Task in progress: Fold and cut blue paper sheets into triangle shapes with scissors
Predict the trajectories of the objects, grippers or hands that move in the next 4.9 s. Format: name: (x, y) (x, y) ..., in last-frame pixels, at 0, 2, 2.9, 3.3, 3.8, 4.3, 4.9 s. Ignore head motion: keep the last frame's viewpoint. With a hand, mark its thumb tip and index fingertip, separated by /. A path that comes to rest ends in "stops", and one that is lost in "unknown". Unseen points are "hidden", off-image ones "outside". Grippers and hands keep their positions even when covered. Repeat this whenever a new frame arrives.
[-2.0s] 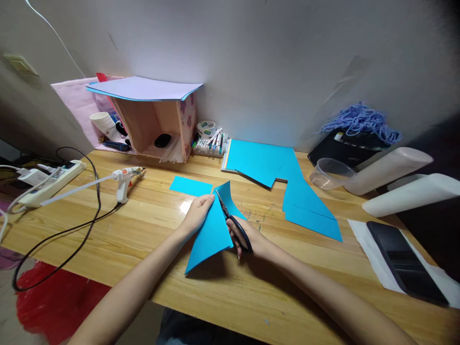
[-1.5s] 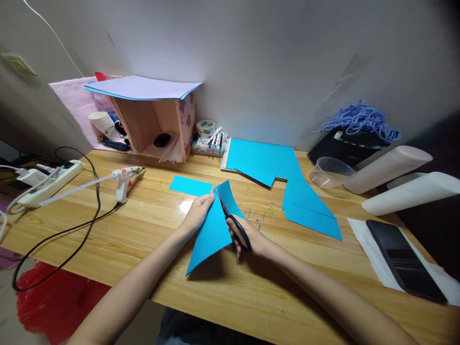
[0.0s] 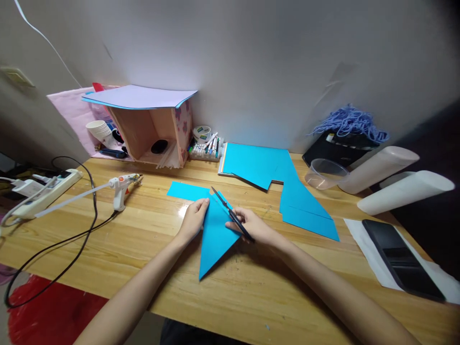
black scissors: (234, 217) (247, 203) (254, 203) stops
blue paper triangle: (216, 236) (258, 173) stops
pointed blue paper sheet: (306, 207) (306, 207) (308, 201) (309, 202) (302, 187) (254, 229) (238, 217)
left hand: (209, 199)/(213, 207) (172, 190)/(168, 185) (225, 220)/(230, 223) (223, 217)/(229, 216) (222, 217)/(228, 216) (218, 204)/(219, 211) (218, 209)/(212, 226)
right hand: (226, 224)/(233, 220) (247, 205)/(249, 205) (306, 198)/(313, 193) (306, 198)/(311, 194) (302, 179)/(302, 178) (243, 206)/(242, 204) (245, 201)/(247, 202)

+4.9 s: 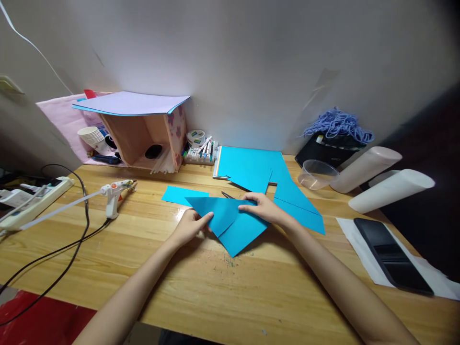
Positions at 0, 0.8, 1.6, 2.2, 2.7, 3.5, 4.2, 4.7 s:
black scissors: (228, 196) (238, 205) (225, 224) stops
pointed blue paper sheet: (230, 221) (192, 180) (201, 186) (200, 186) (200, 187) (197, 192) (199, 194) (201, 194)
left hand: (213, 213)/(206, 231) (191, 196)/(192, 197) (203, 204)/(205, 207) (202, 204)/(205, 206) (202, 204)/(207, 210) (202, 204)/(209, 209) (204, 206)/(211, 212) (204, 207)/(211, 212)
right hand: (239, 205)/(241, 206) (232, 207)/(238, 212) (223, 213)/(217, 231) (223, 213)/(218, 232) (222, 215)/(218, 231) (217, 224)/(221, 233) (218, 222)/(219, 233) (220, 218)/(218, 232)

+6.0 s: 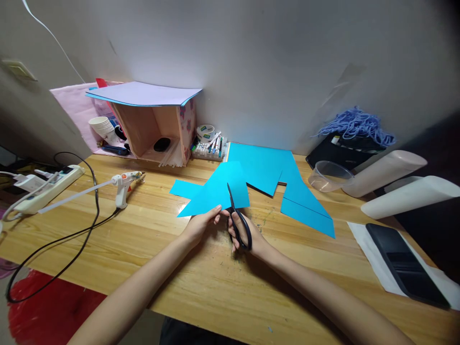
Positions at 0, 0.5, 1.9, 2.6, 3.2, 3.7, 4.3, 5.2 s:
black scissors: (237, 220) (238, 219) (241, 213) (244, 211) (241, 212) (235, 223) (238, 225) (238, 228)
pointed blue paper sheet: (216, 192) (217, 193) (219, 196) (222, 198) (224, 202) (212, 219) (213, 227) (213, 229)
left hand: (220, 205)/(227, 215) (222, 206)/(228, 215) (225, 210)/(231, 221) (229, 213)/(235, 225) (223, 227)/(230, 240) (211, 194)/(206, 205) (216, 198)/(213, 209) (217, 200)/(215, 211)
right hand: (233, 212)/(228, 224) (233, 212)/(229, 223) (237, 207)/(233, 222) (240, 204)/(235, 220) (237, 206)/(233, 217) (231, 218)/(229, 232) stops

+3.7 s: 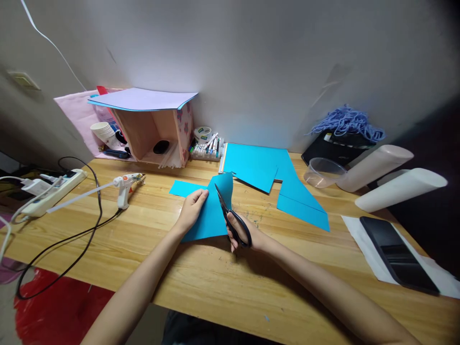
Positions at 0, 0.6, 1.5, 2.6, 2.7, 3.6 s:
pointed blue paper sheet: (209, 216) (211, 223) stops
left hand: (208, 192)/(204, 203) (213, 196)/(210, 207) stops

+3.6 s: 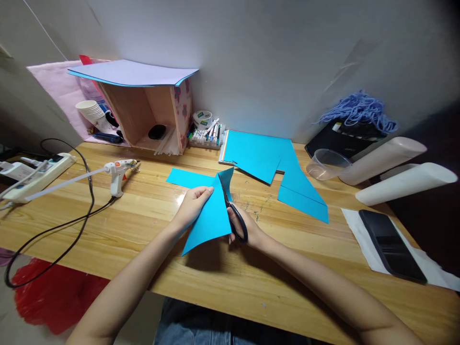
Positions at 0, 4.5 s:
black scissors: (234, 217) (318, 217)
left hand: (214, 189)/(213, 199) (370, 205)/(378, 202)
right hand: (226, 209)/(226, 220) (315, 218)/(317, 212)

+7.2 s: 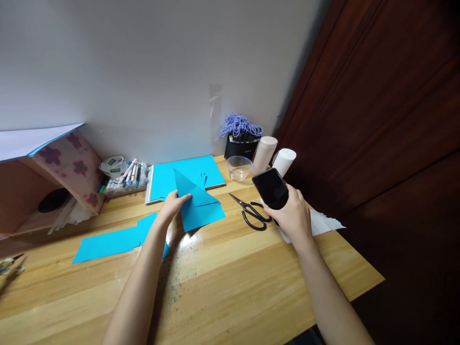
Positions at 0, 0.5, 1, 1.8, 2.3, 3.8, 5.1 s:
blue paper sheet with drawn line: (198, 204) (197, 205) (193, 200) (192, 200) (209, 202) (210, 203) hidden
black smartphone: (272, 191) (274, 193) (282, 209) (285, 214) (291, 215) stops
left hand: (192, 194)/(187, 197) (192, 194)/(188, 196) (186, 191)/(182, 194) (185, 191)/(182, 195) (197, 191)/(192, 196) (198, 190)/(190, 194) (198, 202)/(192, 191)
right hand: (265, 202)/(283, 184) (268, 205)/(284, 189) (277, 212)/(285, 207) (277, 214)/(290, 203) (252, 216)/(252, 210) (294, 222)/(314, 221) unknown

